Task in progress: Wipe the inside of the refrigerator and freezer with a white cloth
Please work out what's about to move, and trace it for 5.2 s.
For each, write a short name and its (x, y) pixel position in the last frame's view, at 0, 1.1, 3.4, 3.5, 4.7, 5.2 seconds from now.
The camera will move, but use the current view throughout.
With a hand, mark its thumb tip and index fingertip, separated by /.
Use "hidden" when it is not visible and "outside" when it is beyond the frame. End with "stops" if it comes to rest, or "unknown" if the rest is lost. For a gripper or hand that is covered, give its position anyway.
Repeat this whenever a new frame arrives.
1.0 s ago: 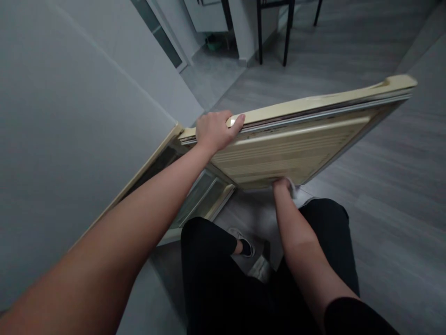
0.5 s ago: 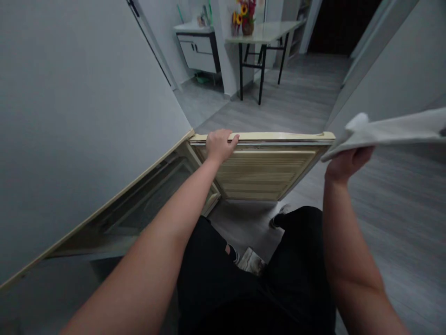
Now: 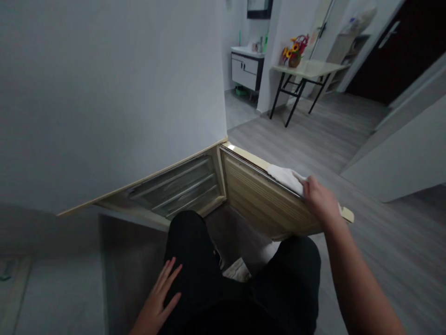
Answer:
white cloth: (288, 179) (251, 214) (240, 240) (237, 239) (235, 238) (233, 238)
lower refrigerator (freezer) door: (272, 198) (237, 237) hidden (183, 211) stops
left hand: (179, 292)/(181, 268) outside/(170, 316) unknown
right hand: (302, 185)/(305, 190) (242, 252)/(261, 221) (251, 243)/(246, 240) (246, 243)/(242, 240) (243, 227)/(245, 230) (241, 228)/(242, 231)

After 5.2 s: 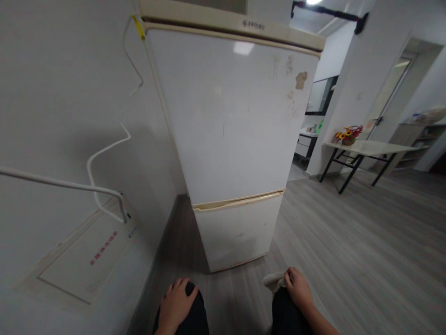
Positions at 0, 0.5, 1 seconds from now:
left hand: (195, 286)/(191, 282) (206, 285)/(204, 284) (203, 290)/(203, 285)
right hand: (285, 273)/(286, 278) (286, 274)/(287, 280) (279, 280)/(278, 279)

